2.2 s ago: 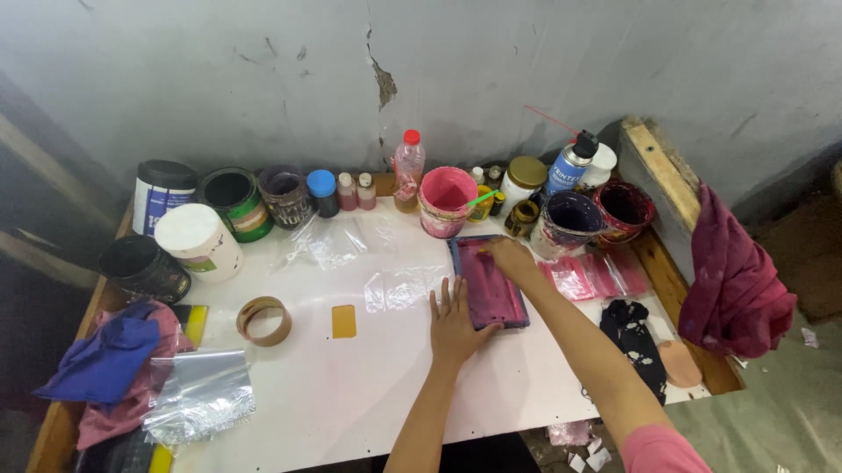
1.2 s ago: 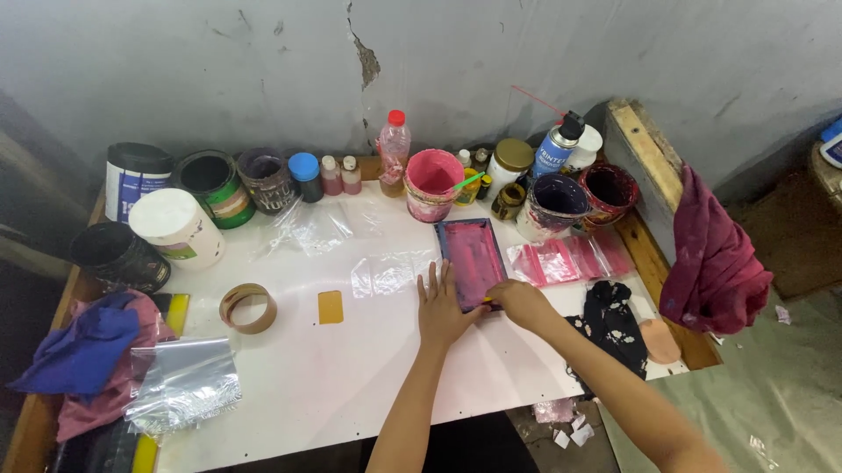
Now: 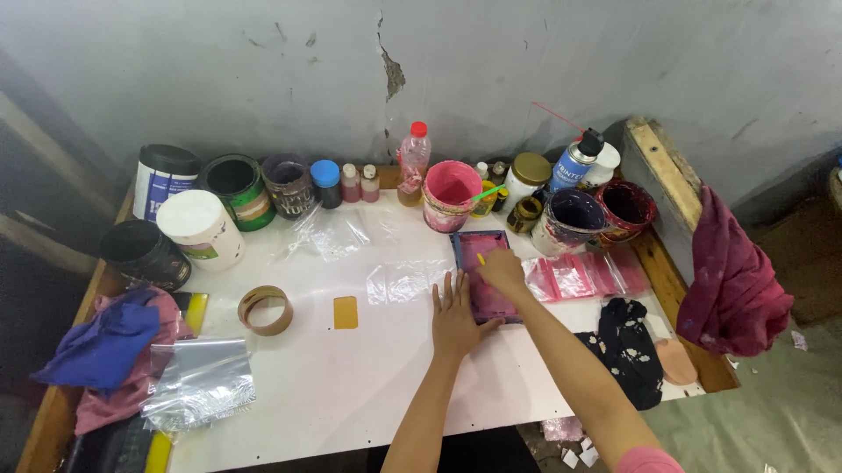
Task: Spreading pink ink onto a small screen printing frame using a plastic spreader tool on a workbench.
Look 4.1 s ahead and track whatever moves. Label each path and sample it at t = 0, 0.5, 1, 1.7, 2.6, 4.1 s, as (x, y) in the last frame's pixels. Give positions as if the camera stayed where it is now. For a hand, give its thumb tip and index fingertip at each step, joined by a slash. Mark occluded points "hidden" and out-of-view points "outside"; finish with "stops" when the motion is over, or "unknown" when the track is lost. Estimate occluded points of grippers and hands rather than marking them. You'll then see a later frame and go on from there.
yellow plastic spreader: (482, 260) (483, 251) (481, 252) (489, 307) (491, 261) (491, 263)
right hand: (472, 258)/(487, 262) (477, 253)/(491, 256) (483, 252)/(480, 254) (490, 323)/(488, 308) (496, 262)/(487, 262) (484, 263)/(497, 270)

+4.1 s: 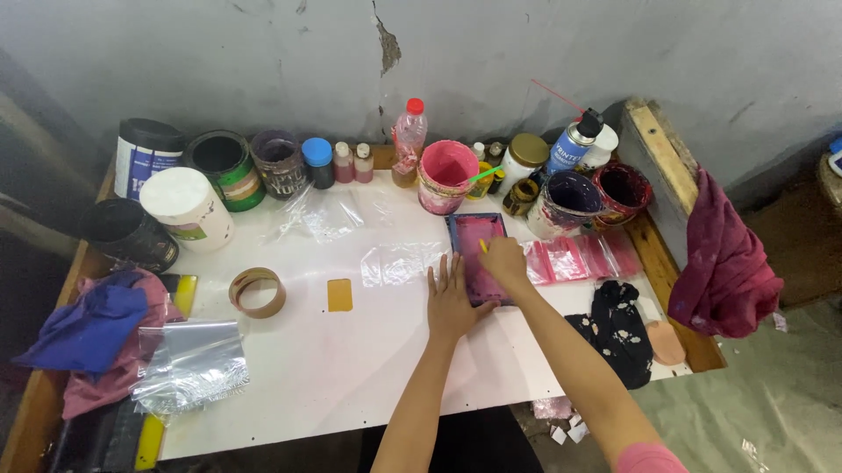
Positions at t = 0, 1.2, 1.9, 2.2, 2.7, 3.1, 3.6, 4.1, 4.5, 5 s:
yellow plastic spreader: (484, 246) (472, 237) (485, 286) (483, 241) (470, 235) (479, 268) (488, 276) (482, 234) (491, 271) (489, 249)
right hand: (478, 246)/(491, 253) (478, 240)/(472, 238) (496, 290)/(487, 288) (485, 241)/(483, 242) (475, 234)/(464, 237) (487, 266)/(476, 266) (491, 283)/(482, 282) (484, 231)/(473, 233) (496, 269)/(484, 271) (492, 250)/(483, 255)

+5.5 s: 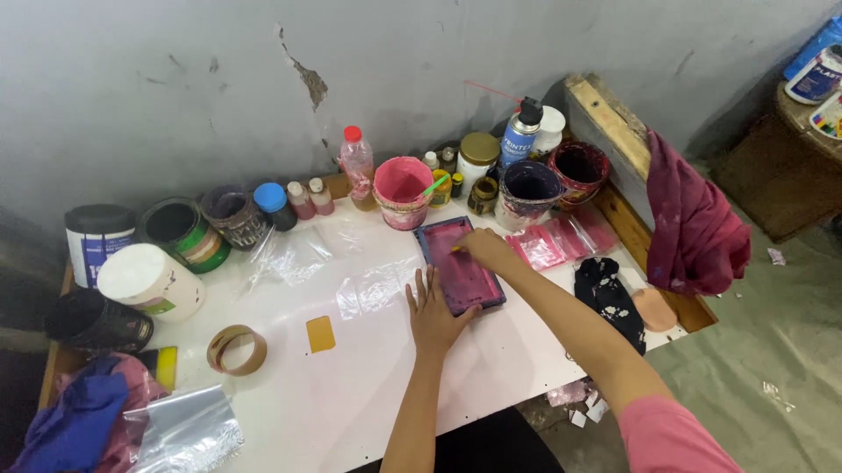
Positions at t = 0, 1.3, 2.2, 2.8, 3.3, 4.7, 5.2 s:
yellow plastic spreader: (458, 248) hidden (440, 239) (455, 279) (466, 272) (453, 236) (459, 257)
right hand: (459, 246)/(450, 251) (440, 262)/(446, 265) (448, 240)/(448, 238) (463, 285)/(455, 279) (473, 280)/(470, 278) (450, 240)/(442, 240) (465, 255)/(451, 256)

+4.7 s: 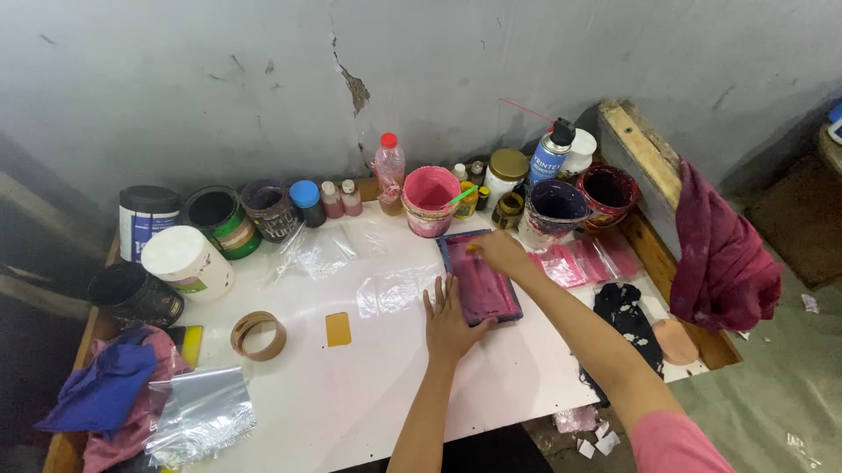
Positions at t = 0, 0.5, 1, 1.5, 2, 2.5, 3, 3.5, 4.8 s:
yellow plastic spreader: (475, 248) (480, 270) (494, 302) (468, 256) (480, 307) (475, 244) (481, 277) (494, 283) (464, 254)
right hand: (472, 252)/(463, 251) (485, 268)/(472, 268) (500, 301)/(492, 299) (469, 256)/(459, 255) (485, 309)/(475, 308) (475, 245)/(463, 245) (489, 279)/(473, 275) (496, 293)/(493, 285) (466, 256)/(466, 258)

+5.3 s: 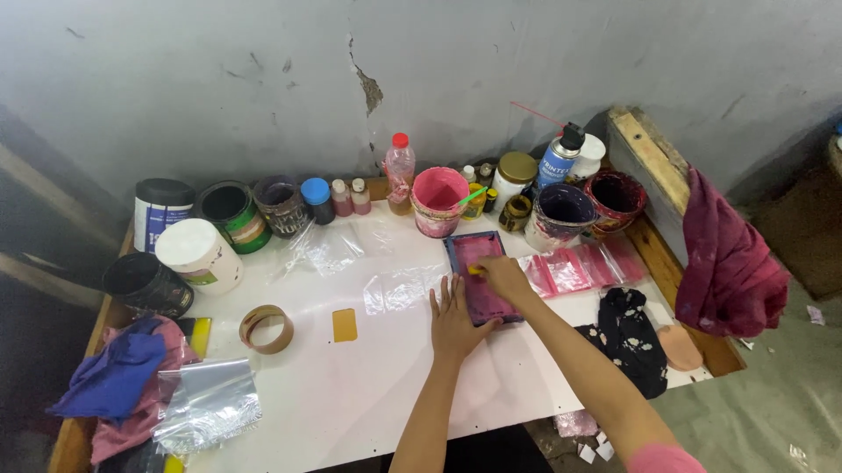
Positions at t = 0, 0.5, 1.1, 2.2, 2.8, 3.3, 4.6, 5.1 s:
yellow plastic spreader: (475, 269) (479, 265) (471, 283) (488, 279) (500, 312) (511, 309) (474, 316) (474, 316)
left hand: (501, 319)/(462, 278) (500, 320)/(462, 278) (500, 319)/(461, 277) (503, 319)/(460, 277) (502, 321)/(462, 278) (464, 302)/(439, 278) (450, 308)/(443, 296) (449, 309)/(443, 298)
right hand: (481, 272)/(475, 268) (480, 267)/(480, 268) (477, 278)/(468, 284) (493, 277)/(482, 279) (503, 310)/(495, 312) (513, 300)/(508, 286) (510, 286)/(517, 281) (511, 285)/(519, 280)

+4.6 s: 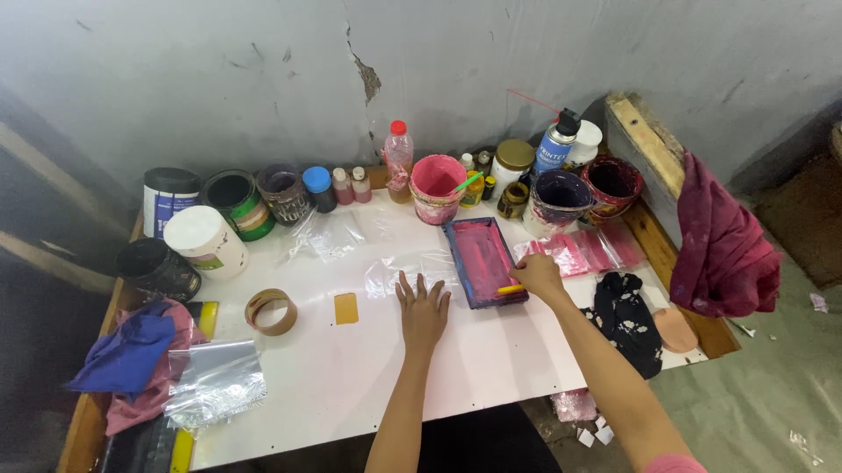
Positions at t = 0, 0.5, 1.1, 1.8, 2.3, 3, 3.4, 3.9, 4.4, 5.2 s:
small screen printing frame with pink ink: (485, 263) (488, 261) (498, 256) (446, 281) (453, 268) stops
black floral cloth: (624, 322) (624, 322) (624, 322) (624, 322) (624, 322) (624, 322) (624, 322) (624, 322) (559, 341) (546, 337)
left hand: (448, 292)/(442, 281) (447, 293)/(442, 282) (446, 293)/(441, 282) (422, 306)/(419, 297) (429, 297)/(423, 283) (428, 297)/(422, 284) (429, 298)/(422, 285) (467, 314)/(424, 274) stops
right hand: (508, 272)/(515, 268) (509, 271)/(517, 267) (520, 266)/(528, 263) (469, 291)/(476, 291) (475, 284)/(481, 282) (472, 284)/(479, 283) (471, 284)/(478, 283) (581, 288)/(598, 280) (545, 335)/(551, 329) (501, 288)/(492, 282)

